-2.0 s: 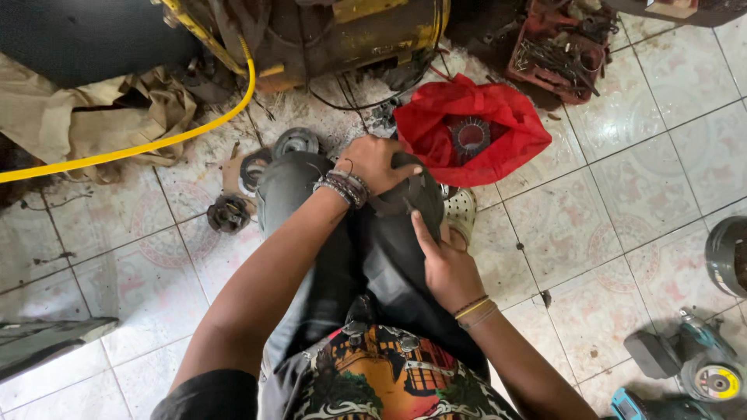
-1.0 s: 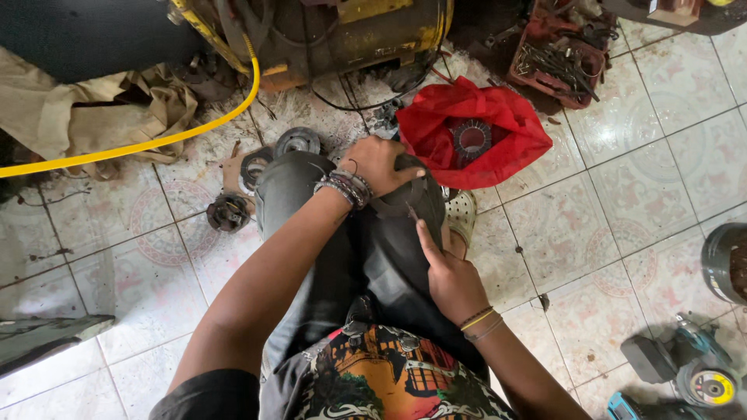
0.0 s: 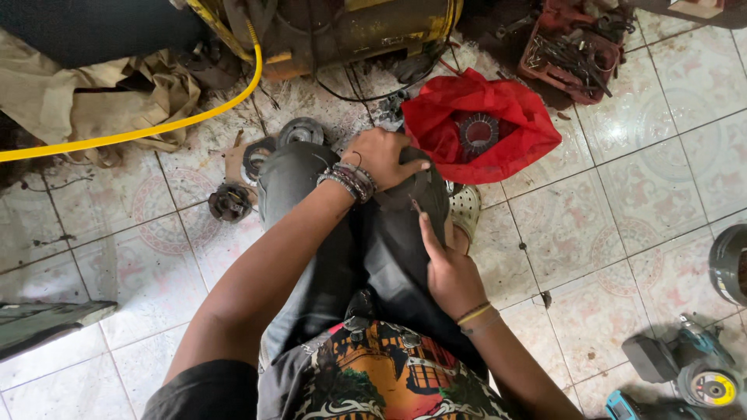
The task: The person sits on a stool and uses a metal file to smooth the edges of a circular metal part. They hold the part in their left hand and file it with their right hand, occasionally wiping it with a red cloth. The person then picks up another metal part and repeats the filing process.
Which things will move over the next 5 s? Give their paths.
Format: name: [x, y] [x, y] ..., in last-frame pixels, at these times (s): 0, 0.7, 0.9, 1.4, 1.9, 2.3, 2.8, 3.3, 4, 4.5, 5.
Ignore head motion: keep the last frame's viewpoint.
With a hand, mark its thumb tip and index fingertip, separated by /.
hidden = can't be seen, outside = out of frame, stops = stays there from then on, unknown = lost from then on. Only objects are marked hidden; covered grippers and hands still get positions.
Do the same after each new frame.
dark metal clutch ring with tabs: [403, 181] [400, 182] [401, 176] [400, 179] [402, 174] [401, 174] [412, 168] [386, 146] [374, 184] [343, 151] [373, 76]
flat metal file (hacksaw blade): [418, 209] [415, 210] [416, 203] [416, 212] [415, 206] [460, 232] [471, 227] [471, 223] [451, 165] [605, 94] [482, 70]
left hand: [425, 163]/[406, 154] [424, 163]/[407, 153] [424, 164]/[407, 154] [424, 162]/[408, 153] [425, 161]/[407, 152] [419, 157]/[398, 151] [427, 165]/[413, 160] [388, 157]/[372, 143] [371, 153]/[329, 178] [339, 102]/[307, 137] [362, 11]/[355, 42]
right hand: [432, 254]/[415, 206] [438, 260]/[419, 211] [433, 243]/[413, 196] [434, 258]/[415, 214] [433, 252]/[411, 207] [464, 248]/[469, 207] [469, 231]/[475, 197] [470, 230]/[471, 201] [432, 173]/[439, 178] outside/[663, 69] [438, 64]/[433, 81]

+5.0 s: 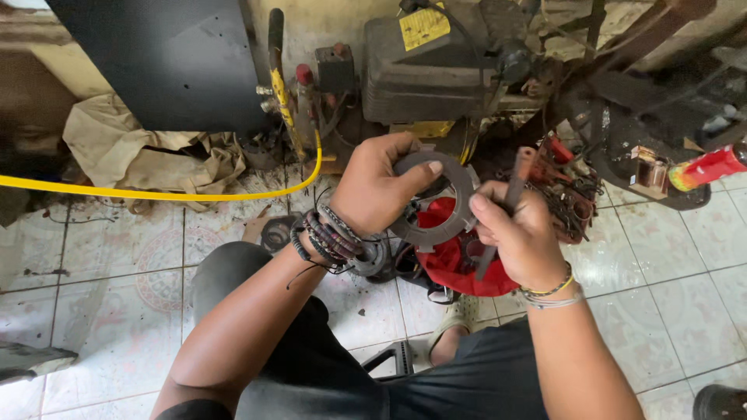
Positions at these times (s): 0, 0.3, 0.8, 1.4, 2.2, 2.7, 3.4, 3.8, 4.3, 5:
dark metal clutch ring with tabs: [428, 198] [443, 177] [412, 148] [410, 150] [400, 144] [405, 151] [403, 150] [408, 155] [412, 154] [390, 135]
flat metal file (hacksaw blade): [507, 210] [492, 211] [485, 184] [444, 195] [474, 203] [475, 202] [474, 200] [474, 203] [437, 175] [455, 197]
left hand: [434, 159]/[424, 175] [410, 168]/[427, 171] [417, 172]/[421, 179] [415, 174]/[416, 182] [409, 163]/[410, 172] [413, 173]/[413, 184] [413, 171]/[415, 182] [417, 173]/[417, 184] [419, 179]/[420, 188] [398, 157]/[401, 166]
right hand: [475, 199]/[469, 209] [481, 187]/[472, 195] [509, 165]/[465, 175] [457, 185]/[442, 207] [453, 190]/[451, 200] [449, 189]/[453, 197] [441, 187]/[447, 195] [442, 188]/[448, 196] [448, 178]/[446, 206] [462, 180]/[456, 210]

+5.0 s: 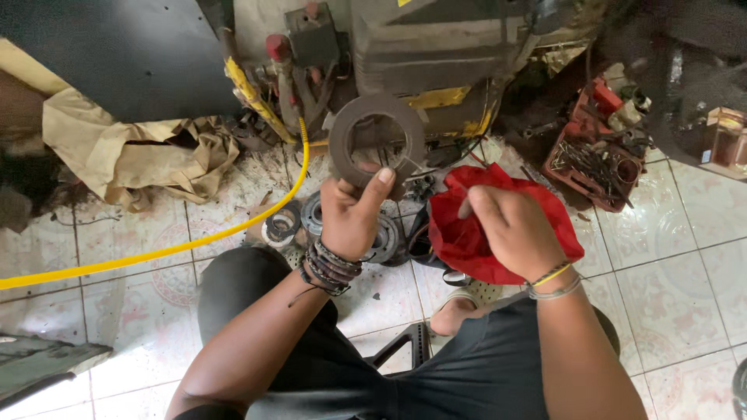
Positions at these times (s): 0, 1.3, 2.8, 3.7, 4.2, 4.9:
dark metal clutch ring with tabs: [377, 142] [450, 162] [379, 126] [379, 121] [336, 99] [369, 112]
flat metal file (hacksaw blade): [466, 208] [492, 214] [432, 189] [436, 185] [429, 204] [426, 184]
left hand: [389, 170]/[393, 180] [435, 205]/[435, 202] [375, 169]/[396, 180] [370, 162]/[388, 174] [329, 151]/[352, 161] [361, 155]/[380, 167]
right hand: [474, 188]/[468, 221] [476, 183]/[478, 205] [438, 206]/[436, 190] [446, 204]/[443, 188] [438, 220]/[434, 199] [440, 205]/[434, 187]

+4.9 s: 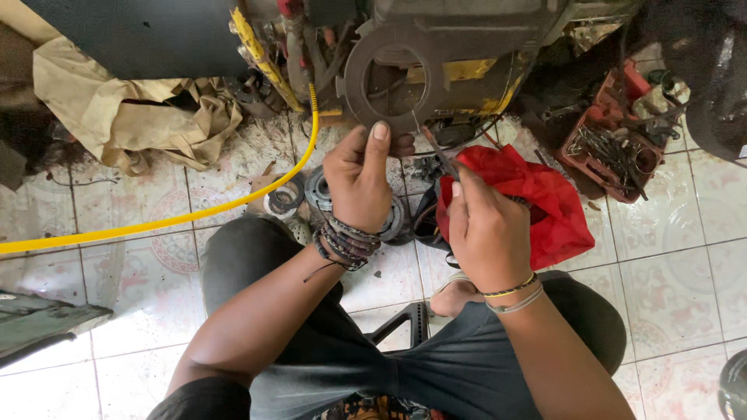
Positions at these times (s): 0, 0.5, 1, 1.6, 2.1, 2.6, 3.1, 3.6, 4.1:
dark metal clutch ring with tabs: [393, 79] [405, 91] [438, 103] [471, 146] [487, 140] [481, 141] [463, 158] [445, 160] [445, 168]
flat metal file (hacksaw blade): [447, 163] [449, 161] [520, 186] [517, 188] [524, 189] [525, 188] [521, 191] [509, 196] [523, 194]
left hand: [381, 127]/[401, 142] [394, 135]/[409, 153] [401, 133]/[415, 152] [452, 181]/[449, 198] [454, 186]/[450, 192] [442, 165]/[448, 190] [413, 141]/[435, 150] [412, 147]/[420, 143] [408, 135]/[422, 159]
right hand: [461, 187]/[456, 167] [457, 184]/[456, 164] [538, 153]/[503, 159] [506, 165]/[493, 169] [519, 165]/[502, 166] [523, 163]/[499, 165] [511, 162]/[495, 173] [473, 176]/[479, 205] [485, 171]/[482, 186]

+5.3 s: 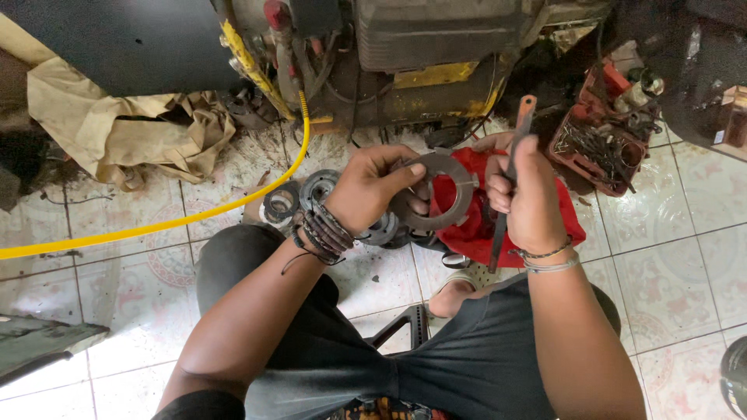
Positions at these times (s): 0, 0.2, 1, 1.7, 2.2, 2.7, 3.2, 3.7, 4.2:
dark metal clutch ring with tabs: [433, 191] [430, 176] [452, 177] [460, 175] [431, 160] [433, 169] [433, 171] [432, 169] [430, 166]
flat metal file (hacksaw blade): [511, 181] [516, 175] [519, 171] [520, 174] [478, 169] [443, 167] [434, 161] [430, 157] [440, 174]
left hand: [421, 168]/[434, 176] [418, 158]/[428, 163] [428, 167]/[434, 178] [430, 166]/[441, 174] [396, 144]/[414, 152] [398, 156]/[422, 157] [398, 154]/[421, 161] [396, 156]/[418, 159] [389, 151]/[409, 160]
right hand: [528, 133]/[479, 160] [541, 133]/[487, 147] [487, 154]/[485, 160] [508, 144]/[494, 156] [479, 179]/[466, 155] [450, 195]/[455, 138] [448, 195]/[443, 142] [446, 200]/[439, 146] [449, 195]/[444, 141]

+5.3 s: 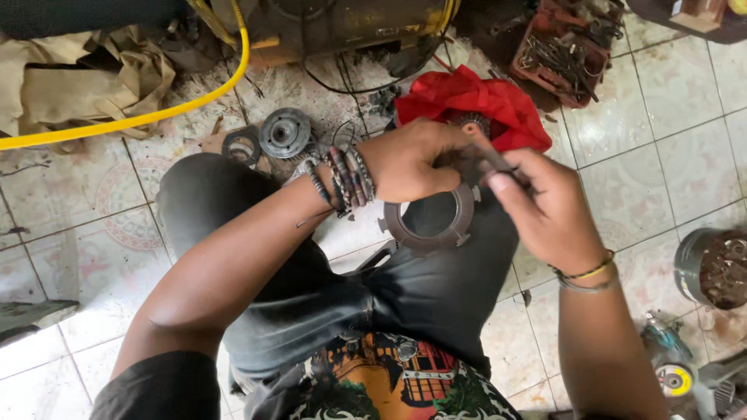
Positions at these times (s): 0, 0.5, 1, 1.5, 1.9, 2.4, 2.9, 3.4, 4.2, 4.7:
dark metal clutch ring with tabs: [428, 212] [420, 179] [397, 168] stops
flat metal file (hacksaw blade): [504, 167] [477, 199] [465, 238] [434, 218] [423, 216] [418, 209] stops
left hand: [453, 176]/[461, 173] [409, 172]/[398, 151] [404, 137]/[402, 132] [425, 140]/[414, 143] [420, 139]/[406, 143] [418, 140]/[405, 142] [418, 142]/[403, 144] [419, 142]/[403, 143] [411, 142]/[405, 141] [411, 143]/[406, 139]
right hand: [499, 177]/[490, 176] [457, 188]/[467, 185] [461, 232]/[457, 220] [441, 249]/[445, 206] [431, 254]/[430, 210] [433, 257]/[425, 214] [430, 259]/[422, 217] stops

